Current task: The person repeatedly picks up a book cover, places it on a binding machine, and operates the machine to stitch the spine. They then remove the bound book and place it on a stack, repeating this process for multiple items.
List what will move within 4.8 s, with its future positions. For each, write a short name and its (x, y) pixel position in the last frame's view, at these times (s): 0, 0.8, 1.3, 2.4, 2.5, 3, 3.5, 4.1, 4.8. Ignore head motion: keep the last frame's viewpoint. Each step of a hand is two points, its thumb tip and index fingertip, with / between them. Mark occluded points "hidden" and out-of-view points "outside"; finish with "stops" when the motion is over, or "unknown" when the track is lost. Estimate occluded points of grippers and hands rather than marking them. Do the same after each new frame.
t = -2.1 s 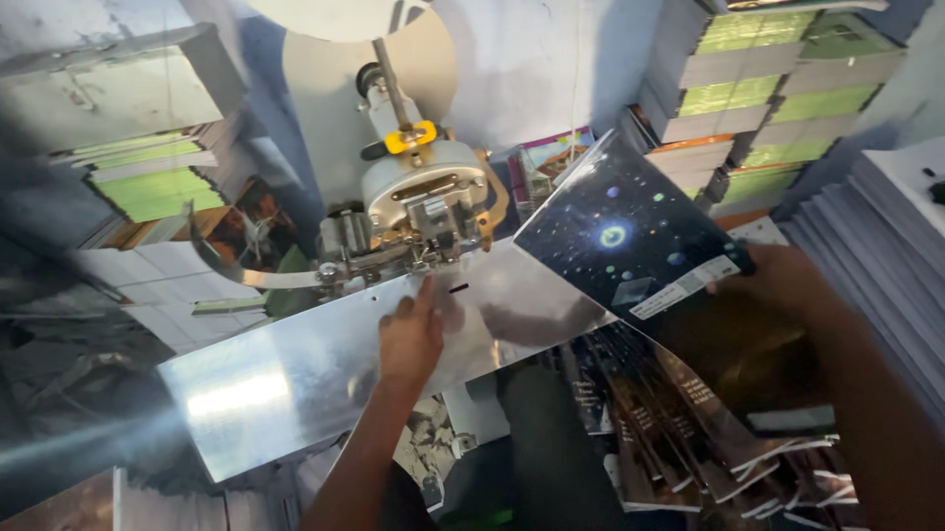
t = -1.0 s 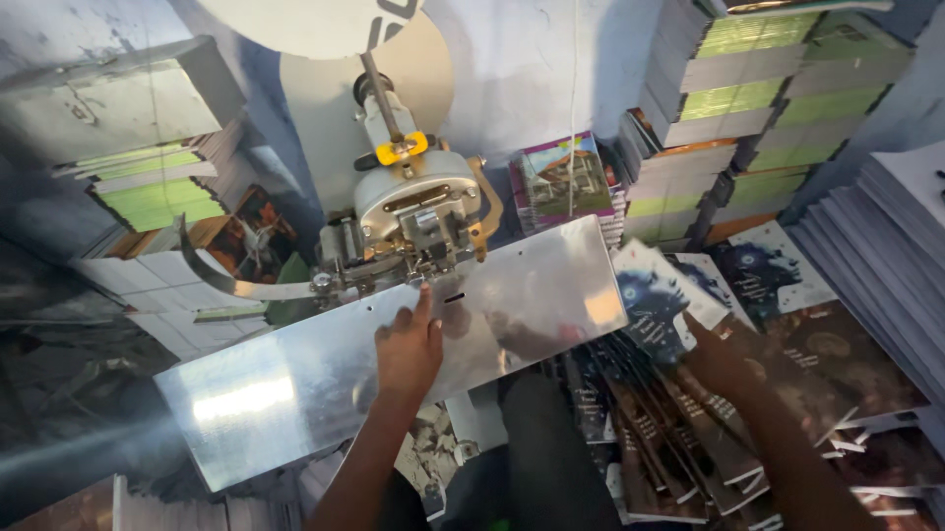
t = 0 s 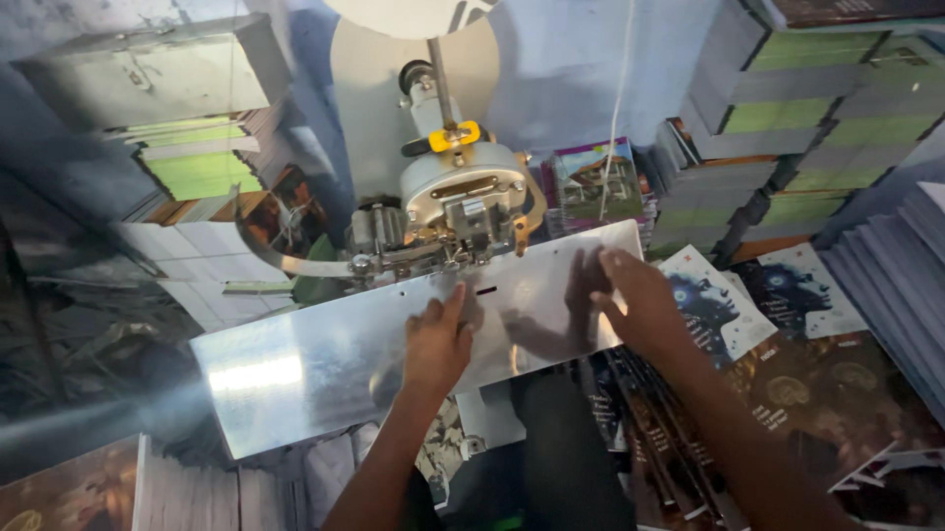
long glossy blue and brown booklet: (52, 496) (52, 496) (52, 496) outside outside outside outside outside outside
left hand: (467, 331)/(459, 285) (329, 375)/(315, 341) (183, 457)/(152, 434) outside outside outside outside outside (94, 487)/(50, 471)
right hand: (597, 298)/(607, 254) (430, 342)/(414, 313) (339, 347)/(314, 315) (306, 358)/(277, 309) (304, 357)/(278, 309) (301, 366)/(282, 322) outside/(165, 530) (170, 513)/(171, 497) (238, 437)/(226, 406)

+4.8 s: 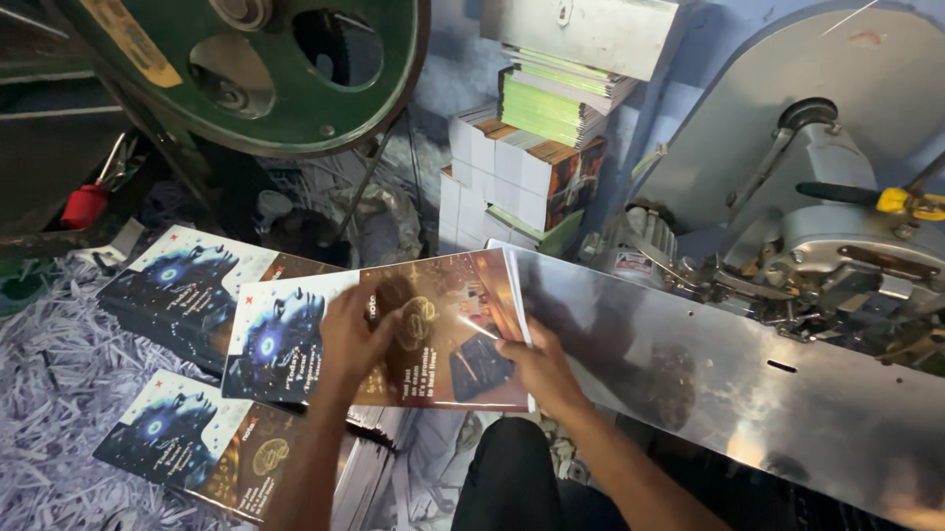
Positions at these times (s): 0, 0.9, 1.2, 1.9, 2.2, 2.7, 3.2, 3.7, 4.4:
long glossy blue and brown booklet: (362, 338) (418, 326) (419, 323) (430, 334) (449, 337) (451, 329) (422, 315) (412, 295) (394, 292)
left hand: (395, 314)/(378, 284) (440, 283)/(429, 258) (435, 283)/(426, 268) (439, 288)/(429, 272) (391, 277)/(362, 268) (301, 298)/(282, 283) (180, 321)/(210, 315) (124, 327)/(131, 292) (153, 237)/(128, 214)
right hand: (498, 346)/(495, 314) (564, 342)/(569, 306) (568, 353)/(578, 315) (591, 382)/(582, 369) (630, 381)/(615, 381) (642, 378)/(626, 376) (621, 347)/(607, 350) (630, 320)/(617, 318) (638, 300)/(624, 321)

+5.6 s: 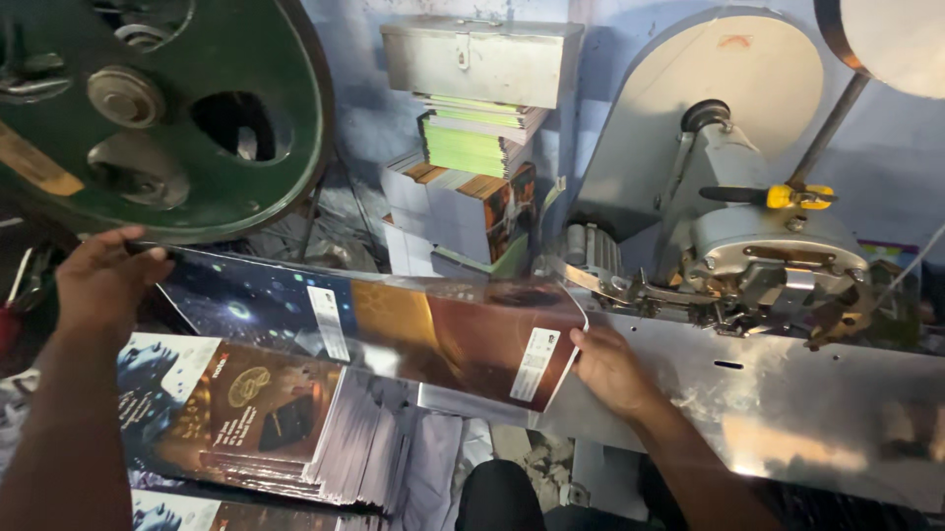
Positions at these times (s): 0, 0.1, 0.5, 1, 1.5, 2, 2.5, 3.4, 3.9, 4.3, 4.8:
long glossy blue and brown booklet: (359, 324) (369, 329) (414, 345) (480, 358) (533, 363) (549, 363) (550, 367) (604, 377) (618, 380) (644, 383) (677, 386)
left hand: (156, 253)/(142, 232) (180, 251)/(168, 233) (263, 272)/(256, 256) (342, 285)/(334, 271) (391, 286)/(385, 271) (402, 289)/(399, 273) (404, 291)/(401, 274) (453, 300)/(445, 281) (462, 303)/(455, 281) (487, 306)/(477, 281) (513, 314)/(506, 289)
right hand: (579, 332)/(560, 327) (583, 329)/(563, 323) (598, 340)/(595, 354) (673, 349)/(674, 364) (735, 351)/(737, 363) (751, 358)/(767, 318) (758, 370)/(770, 326) (823, 379)/(832, 336) (840, 381)/(849, 335) (756, 356)/(766, 332) (777, 356)/(796, 334)

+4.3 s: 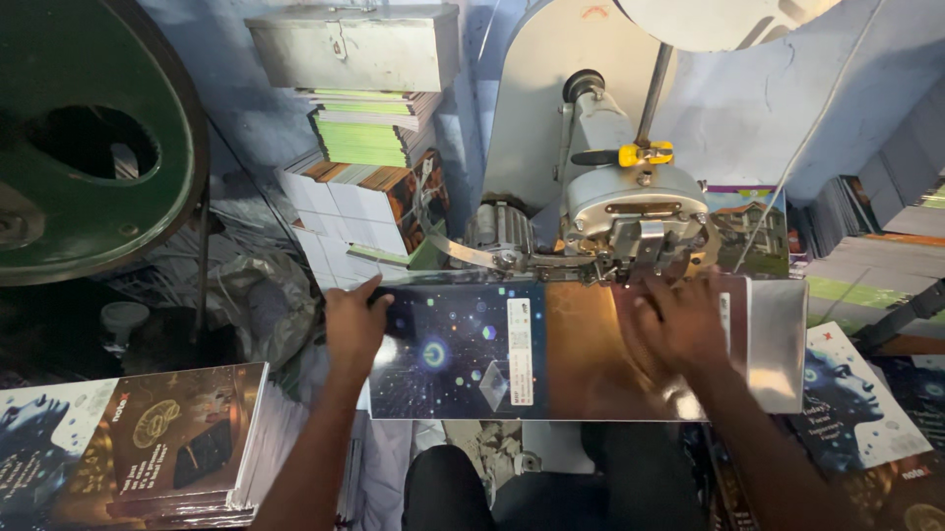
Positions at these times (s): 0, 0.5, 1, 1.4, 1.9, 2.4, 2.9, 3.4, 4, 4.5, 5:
long glossy blue and brown booklet: (548, 350) (575, 347) (580, 345) (599, 348) (643, 350) (645, 347) (678, 351) (705, 345) (716, 344) (732, 345) (760, 341)
left hand: (390, 299)/(376, 275) (414, 304)/(404, 280) (420, 303)/(408, 279) (438, 304)/(418, 292) (472, 323)/(467, 300) (473, 323)/(468, 300) (499, 330)/(500, 302) (522, 335)/(524, 303) (529, 337)/(530, 305) (545, 336)/(547, 302) (574, 338)/(576, 299)
right hand: (642, 307)/(649, 283) (659, 303)/(674, 281) (664, 300)/(678, 276) (642, 302)/(649, 276) (658, 304)/(668, 284) (661, 304)/(671, 281) (630, 307)/(641, 275) (659, 303)/(675, 276) (665, 304)/(679, 276) (622, 308)/(639, 274) (652, 306)/(672, 281)

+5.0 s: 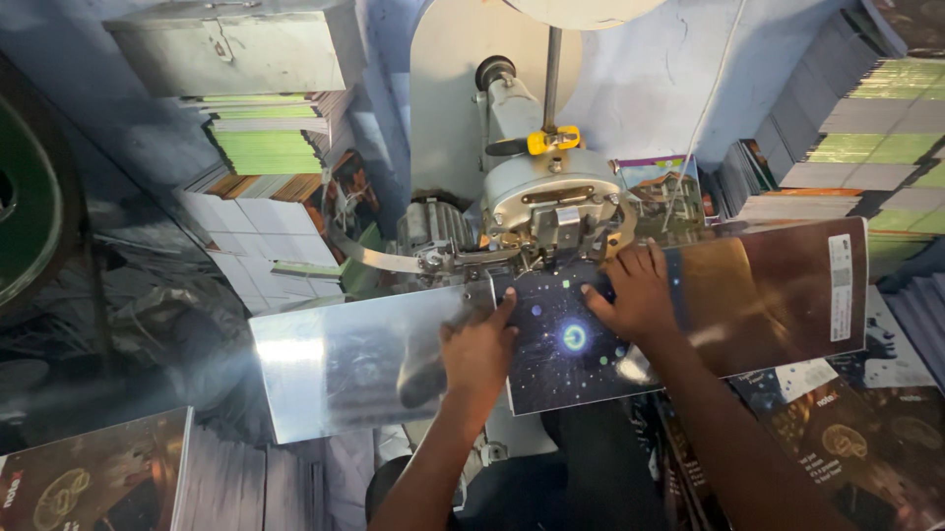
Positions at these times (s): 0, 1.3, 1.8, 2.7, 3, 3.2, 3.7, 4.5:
long glossy blue and brown booklet: (687, 316) (712, 318) (714, 316) (759, 319) (843, 328) (915, 355) outside (817, 404)
left hand: (512, 333)/(511, 294) (531, 337)/(531, 293) (531, 332)/(530, 290) (538, 332)/(526, 283) (538, 334)/(527, 284) (542, 340)/(528, 286) stops
right hand: (586, 292)/(603, 265) (608, 288)/(621, 254) (626, 294)/(631, 253) (754, 276)/(763, 266) (842, 307)/(852, 303) (873, 361)/(884, 352) (837, 417)/(845, 395) (755, 344)/(767, 308)

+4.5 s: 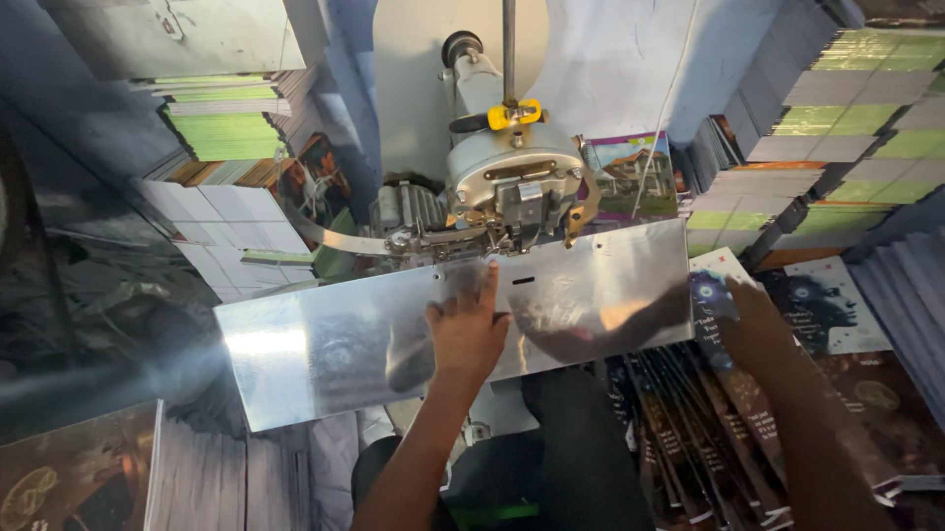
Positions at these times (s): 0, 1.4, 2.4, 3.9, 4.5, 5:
long glossy blue and brown booklet: (771, 369) (605, 432) stops
long glossy blue and brown booklet: (29, 493) (29, 493) outside outside (30, 482) (36, 472)
left hand: (508, 320)/(491, 264) (180, 499)/(98, 478) outside/(123, 506) (238, 505)/(213, 490) (221, 360)/(209, 326) (223, 357)/(210, 333)
right hand: (718, 314)/(730, 279) (386, 319)/(374, 285) (383, 324)/(369, 286) (265, 422)/(253, 395) (311, 368)/(301, 338) (319, 367)/(313, 340)

